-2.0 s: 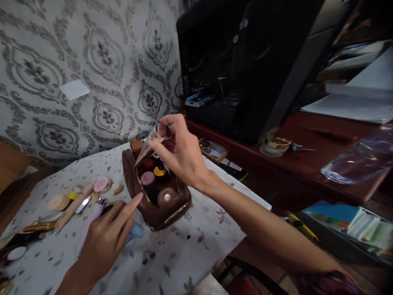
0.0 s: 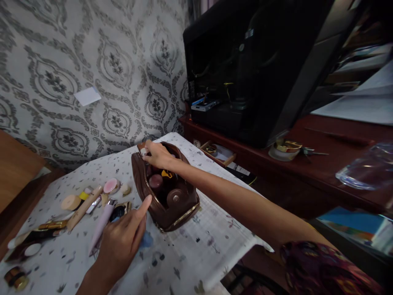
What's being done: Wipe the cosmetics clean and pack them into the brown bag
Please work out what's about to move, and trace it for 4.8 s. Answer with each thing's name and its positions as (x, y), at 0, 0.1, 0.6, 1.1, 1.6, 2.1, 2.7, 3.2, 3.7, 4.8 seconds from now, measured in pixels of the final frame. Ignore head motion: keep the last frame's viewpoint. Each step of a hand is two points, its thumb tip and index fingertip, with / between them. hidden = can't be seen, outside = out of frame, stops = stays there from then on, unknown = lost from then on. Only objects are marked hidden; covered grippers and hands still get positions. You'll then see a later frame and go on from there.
blue cleaning cloth: (146, 239) (145, 243) (145, 243) (118, 268) (146, 230) (138, 244) (141, 234) (142, 227) (140, 224) (107, 254)
brown cosmetic tube with round cap: (144, 153) (146, 150) (142, 136) (115, 198) (162, 158) (163, 166) (176, 173) (179, 181) stops
left hand: (145, 219)/(151, 195) (144, 219)/(151, 196) (146, 218)/(151, 195) (108, 210)/(116, 196) (147, 209)/(153, 187) (145, 212)/(149, 187) (145, 213)/(148, 188) (145, 213)/(148, 188) (145, 214)/(146, 189) (104, 251)/(113, 243)
right hand: (144, 157)/(145, 150) (145, 152)/(146, 145) (144, 134)/(150, 122) (126, 222)/(123, 212) (172, 170)/(174, 160) (167, 169)/(167, 167) (174, 174)/(174, 170) (175, 183)/(176, 182) (178, 185)/(175, 182) (116, 239)/(105, 232)

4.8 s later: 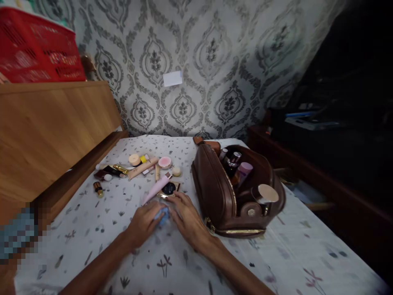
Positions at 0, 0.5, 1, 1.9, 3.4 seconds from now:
blue cleaning cloth: (163, 216) (150, 181) (148, 183) (144, 183) (130, 183)
gold cosmetic tube: (121, 168) (121, 168) (121, 168) (121, 168) (142, 176)
gold cosmetic tube: (119, 170) (119, 170) (119, 170) (119, 170) (139, 179)
left hand: (162, 211)/(166, 210) (155, 174)/(153, 172) (147, 175)/(148, 169) (146, 174)/(146, 170) (138, 167)/(138, 167)
right hand: (172, 209)/(165, 198) (168, 206)/(162, 193) (170, 205)/(163, 193) (169, 205)/(162, 193) (167, 202)/(162, 195)

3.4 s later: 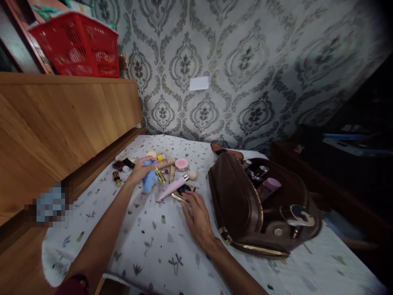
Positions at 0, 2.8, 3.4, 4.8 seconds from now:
blue cleaning cloth: (149, 178) hidden (178, 215) (164, 204)
gold cosmetic tube: (161, 174) (207, 199) (194, 202) (192, 210)
gold cosmetic tube: (158, 175) hidden hidden (187, 216)
right hand: (184, 203)/(179, 195) (197, 196)/(200, 195) (187, 202)/(191, 200) (192, 204)/(190, 200)

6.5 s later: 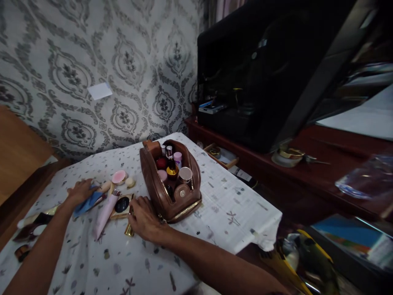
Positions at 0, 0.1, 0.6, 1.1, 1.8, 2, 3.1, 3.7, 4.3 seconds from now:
blue cleaning cloth: (88, 203) (87, 203) (89, 206) (88, 206) (90, 212) (88, 224) (96, 264) (106, 260) (105, 242)
small jar with yellow lid: hidden hidden hidden hidden hidden (78, 202) (103, 227) (117, 234) (121, 231)
left hand: (97, 185)/(94, 185) (96, 185)/(93, 187) (96, 185)/(94, 184) (97, 186)/(92, 188) (92, 192)/(86, 188) (91, 205)/(90, 198) (107, 233)/(101, 221) (115, 220)/(116, 222) (112, 209)/(113, 210)
right hand: (129, 215)/(129, 210) (129, 215)/(129, 210) (129, 215)/(129, 210) (129, 215)/(128, 211) (129, 215)/(128, 211) (129, 215)/(128, 211) (115, 234)/(117, 215) (111, 254)/(114, 224) (114, 251)/(116, 225)

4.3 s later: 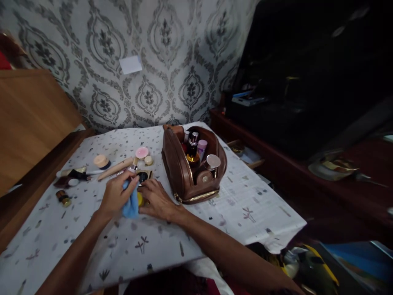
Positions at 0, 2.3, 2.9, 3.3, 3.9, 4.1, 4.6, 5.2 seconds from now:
blue cleaning cloth: (130, 202) (172, 191) (160, 195) (149, 200) (136, 193) (134, 190) (130, 193) (132, 193)
small jar with yellow lid: (139, 198) (138, 191) hidden hidden (135, 206) (139, 205) (139, 201) (141, 202)
left hand: (138, 177)/(137, 179) (174, 179)/(185, 166) (158, 187)/(160, 171) (145, 202)/(145, 193) (135, 191)/(132, 191) (133, 187)/(130, 187) (126, 187)/(130, 184) (135, 193)/(137, 190)

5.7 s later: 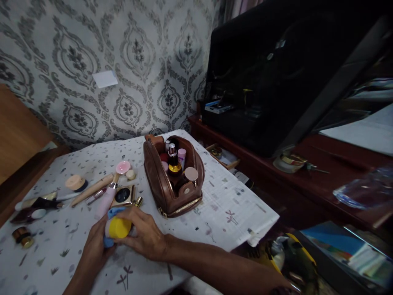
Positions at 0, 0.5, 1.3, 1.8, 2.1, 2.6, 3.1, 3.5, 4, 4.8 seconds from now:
blue cleaning cloth: (111, 225) (112, 237) (121, 213) (137, 222) (141, 225) (125, 227) (130, 230) (126, 230) (128, 227) (123, 217)
small jar with yellow lid: (119, 228) (124, 216) (131, 209) (138, 216) (138, 220) (124, 223) (136, 220) (134, 221) (138, 219) (139, 208)
left hand: (119, 235)/(115, 220) (116, 220)/(119, 209) (130, 207)/(136, 206) (150, 228)/(142, 206) (152, 231)/(143, 212) (134, 221)/(134, 223) (140, 231)/(138, 209) (140, 231)/(137, 211) (141, 231)/(136, 207) (138, 215)/(132, 195)
right hand: (109, 244)/(113, 217) (116, 232)/(119, 209) (131, 218)/(135, 202) (144, 201)/(144, 206) unknown

